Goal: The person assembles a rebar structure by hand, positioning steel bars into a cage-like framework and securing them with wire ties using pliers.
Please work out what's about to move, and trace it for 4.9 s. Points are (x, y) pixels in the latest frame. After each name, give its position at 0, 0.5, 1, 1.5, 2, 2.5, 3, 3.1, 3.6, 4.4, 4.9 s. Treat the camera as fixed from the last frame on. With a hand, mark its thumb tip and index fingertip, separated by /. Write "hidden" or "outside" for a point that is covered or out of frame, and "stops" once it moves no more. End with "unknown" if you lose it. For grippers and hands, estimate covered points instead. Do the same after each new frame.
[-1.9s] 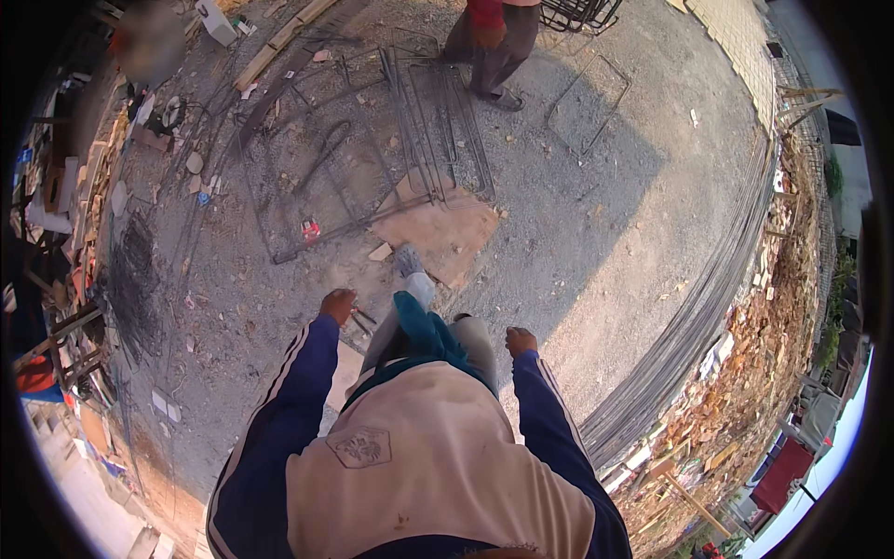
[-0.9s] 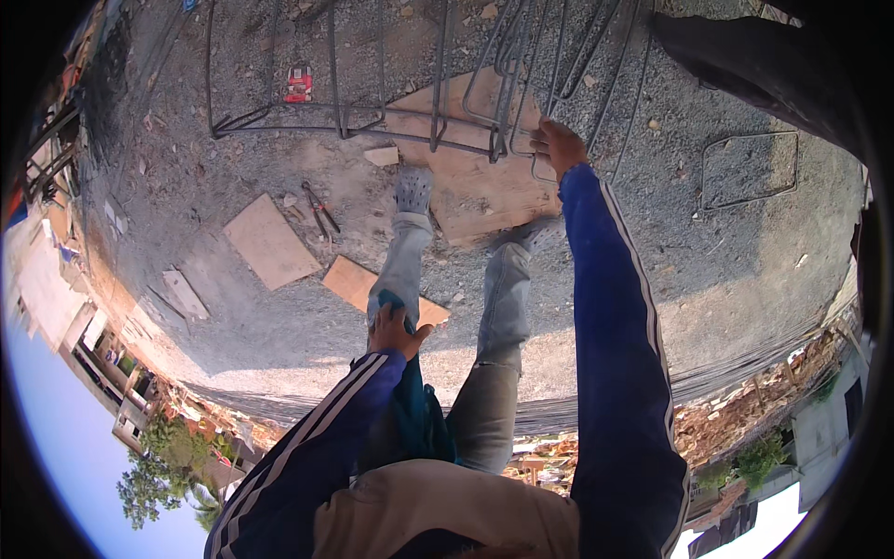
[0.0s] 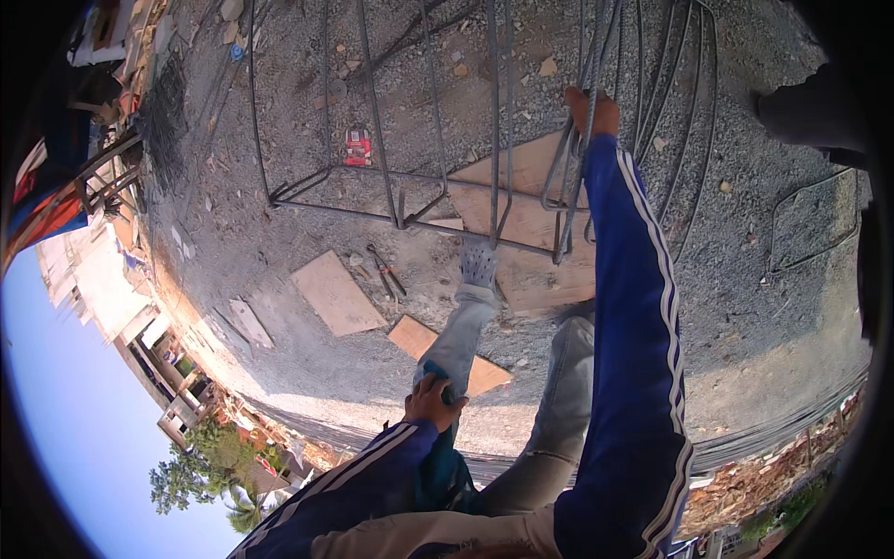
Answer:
bunch of rectangular rebar stirrups: (587, 112) (692, 174) (669, 289) (578, 418) (603, 362) stops
rectangular rebar stirrup: hidden hidden hidden hidden (539, 356) (539, 356) (539, 356) (539, 356) (535, 353) (380, 539) (194, 464)
left hand: (465, 402)/(447, 381) (471, 400)/(449, 377) (459, 385)/(437, 360) (407, 386)/(402, 356) (404, 388)/(398, 358) (385, 385)/(382, 355) (374, 382)/(377, 351) (372, 382)/(372, 351) (369, 384)/(372, 355) (371, 502)/(400, 481) (216, 448)/(242, 448)
right hand: (564, 93)/(579, 103) (679, 197)/(676, 203) (660, 369)/(662, 374) (553, 486)/(555, 485) (548, 435)/(557, 429) (529, 345)/(531, 342) (483, 319)/(492, 315) (478, 319)/(482, 320) (498, 323)/(510, 328) (407, 506)/(426, 499) (258, 472)/(277, 470)

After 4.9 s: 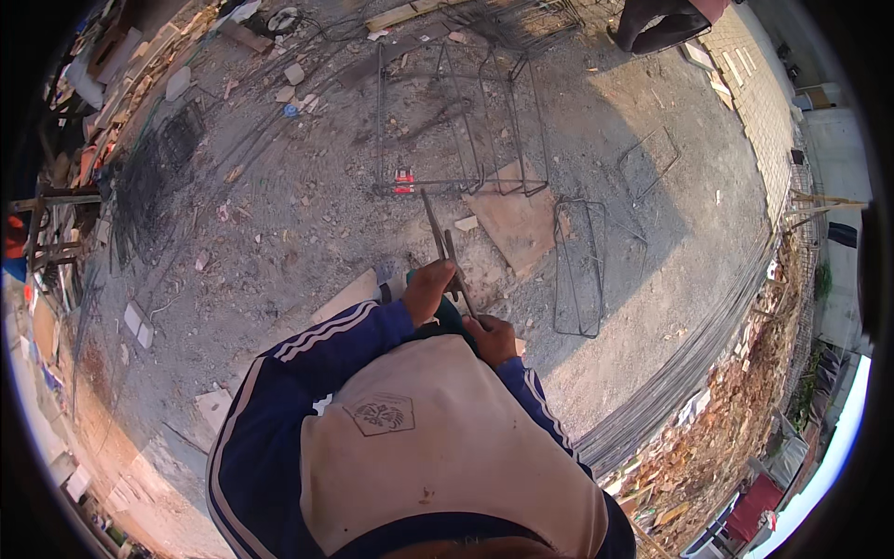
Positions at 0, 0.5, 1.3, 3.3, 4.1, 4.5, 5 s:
rectangular rebar stirrup: (447, 259) (389, 275) (478, 317) (460, 375) (444, 363) (447, 360) (453, 369)
left hand: (446, 265)/(459, 276) (402, 271)/(412, 288) (503, 343)/(495, 354) (424, 278)/(415, 307) (416, 279)/(403, 309) (432, 281)/(417, 310) (438, 280)/(423, 309)
right hand: (466, 320)/(474, 325) (431, 323)/(434, 327) (487, 383)/(475, 379) (474, 424)/(481, 430) (467, 387)/(477, 388) (463, 416)/(467, 423) (471, 417)/(466, 423)

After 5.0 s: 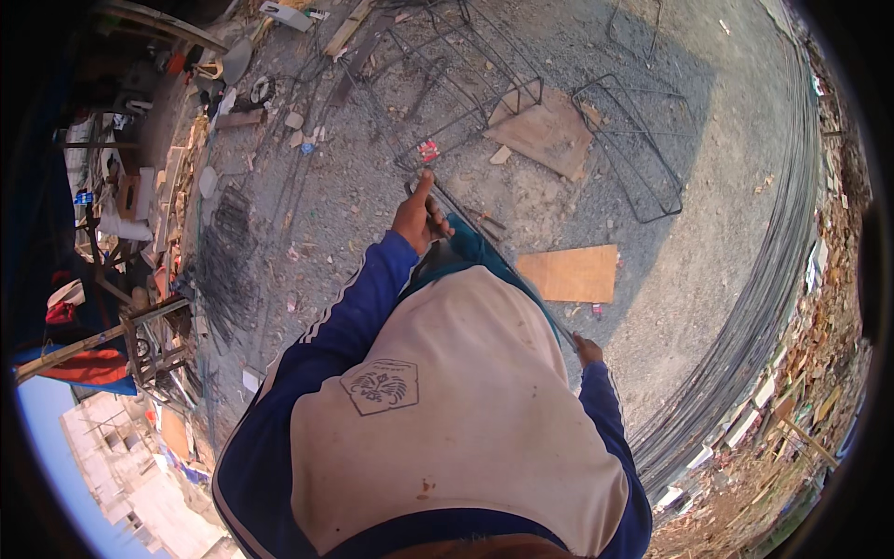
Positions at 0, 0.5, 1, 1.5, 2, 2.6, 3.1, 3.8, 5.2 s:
rectangular rebar stirrup: (492, 259) (500, 260) (500, 251) (357, 199) (334, 181) (368, 158) (399, 170) (435, 199) (382, 95)
left hand: (425, 172)/(430, 208) (411, 172)/(421, 201) (380, 168)/(389, 178) (287, 146)/(295, 137) (281, 122)/(289, 119) (336, 72)/(334, 84) (408, 83)/(398, 101) (449, 133)/(435, 143) (371, 60)/(361, 69)
right hand: (572, 334)/(573, 345) (554, 317)/(568, 325) (558, 310)/(576, 326) (454, 277)/(470, 295) (413, 262)/(430, 279) (451, 231)/(462, 253) (457, 231)/(461, 264) (498, 254)/(501, 276) (425, 98)/(436, 98)

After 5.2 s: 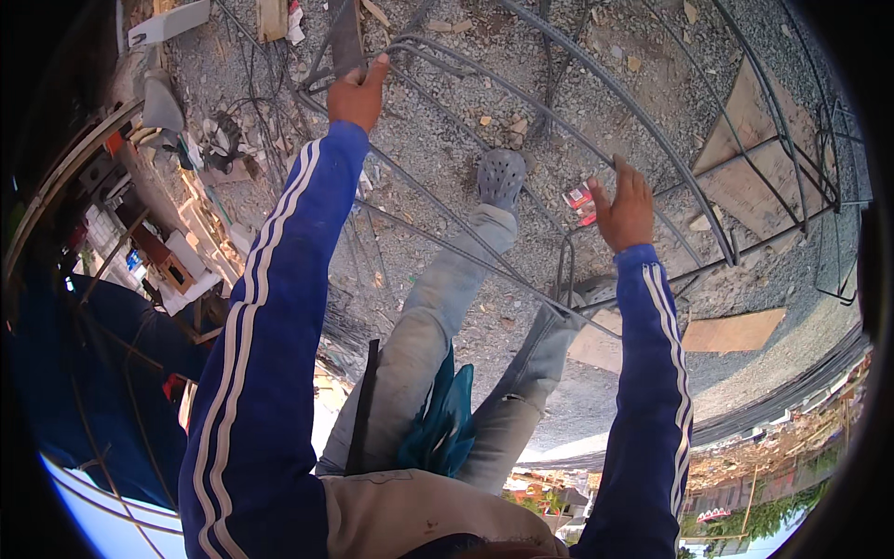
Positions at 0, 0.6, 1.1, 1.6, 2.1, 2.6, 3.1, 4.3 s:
rectangular rebar stirrup: (482, 182) (406, 129) (393, 126) (457, 161) (389, 134) (380, 120) (302, 122) (368, 146)
left hand: (385, 60)/(369, 80) (304, 20)/(301, 41) (301, 33)/(295, 55) (297, 39)/(291, 68) (290, 22)/(292, 43) (302, 144)/(313, 145) (275, 65)/(306, 68) (314, 46)/(312, 68)
right hand: (599, 177)/(619, 161) (500, 46)/(525, 64) (474, 49)/(500, 71) (466, 238)/(482, 233) (512, 262)/(525, 274) (414, 143)/(456, 152) (284, 106)/(324, 115) (306, 166)/(344, 193)

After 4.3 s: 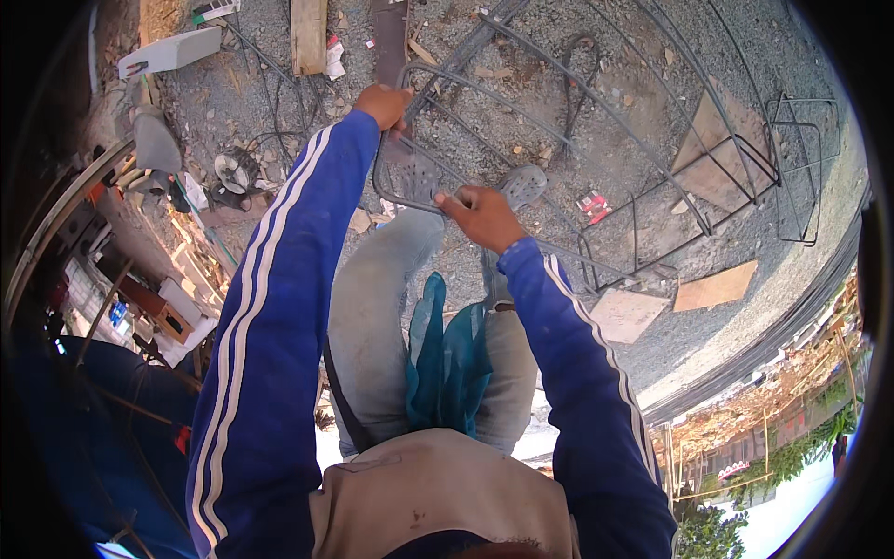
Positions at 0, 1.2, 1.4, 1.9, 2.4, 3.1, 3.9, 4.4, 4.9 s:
rectangular rebar stirrup: (482, 182) (472, 85) (468, 85) (481, 88) (494, 90) (509, 77) (512, 68) (511, 66) (500, 69)
left hand: (410, 90)/(405, 109) (413, 92)/(410, 110) (414, 85)/(412, 104) (420, 67)/(430, 111) (443, 63)/(443, 94) (453, 66)/(454, 78) (448, 47)/(453, 66) (447, 55)/(445, 66) (449, 44)/(453, 61)
right hand: (442, 199)/(465, 219) (552, 1)/(570, 20) outside/(572, 21) (422, 99)/(420, 132) (404, 103)/(418, 125) (403, 96)/(427, 108) (400, 107)/(422, 110) (407, 102)/(429, 110) (388, 125)/(412, 128)

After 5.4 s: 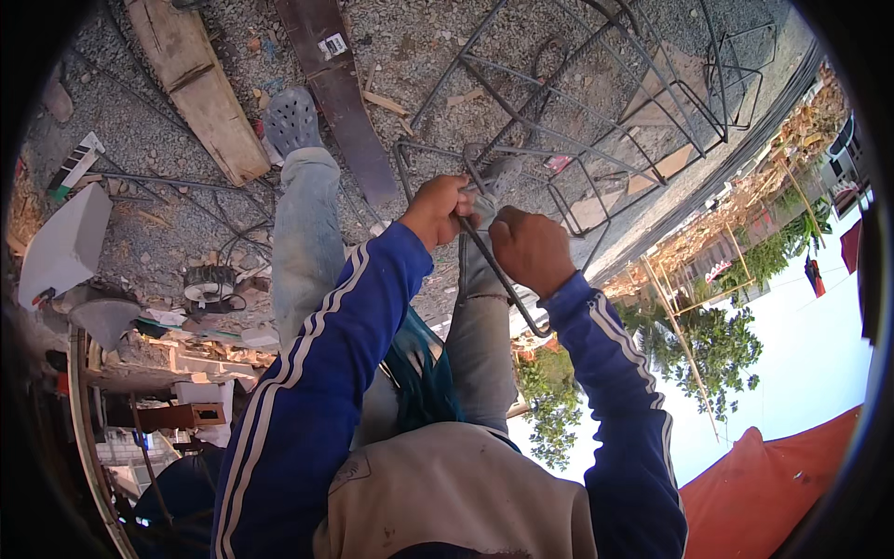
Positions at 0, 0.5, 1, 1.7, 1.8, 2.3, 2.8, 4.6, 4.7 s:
rectangular rebar stirrup: (542, 182) (539, 193) (524, 189) (514, 200) (514, 198) (506, 194) (510, 193) (549, 200) (541, 192)
left hand: (463, 177)/(470, 187) (456, 200)/(466, 203) (438, 208)/(455, 216) (446, 202)/(464, 212) (447, 197)/(466, 207) (429, 200)/(446, 208) (433, 207)/(445, 213) (403, 297)/(368, 284) (483, 307)/(454, 292)
right hand: (501, 228)/(514, 215) (563, 59)/(584, 63) (569, 61)/(576, 56) (568, 68)/(573, 63) (569, 64)/(573, 59) (571, 67)/(577, 64) (572, 65)/(575, 60) (553, 212)/(551, 191) (575, 244)/(569, 239)

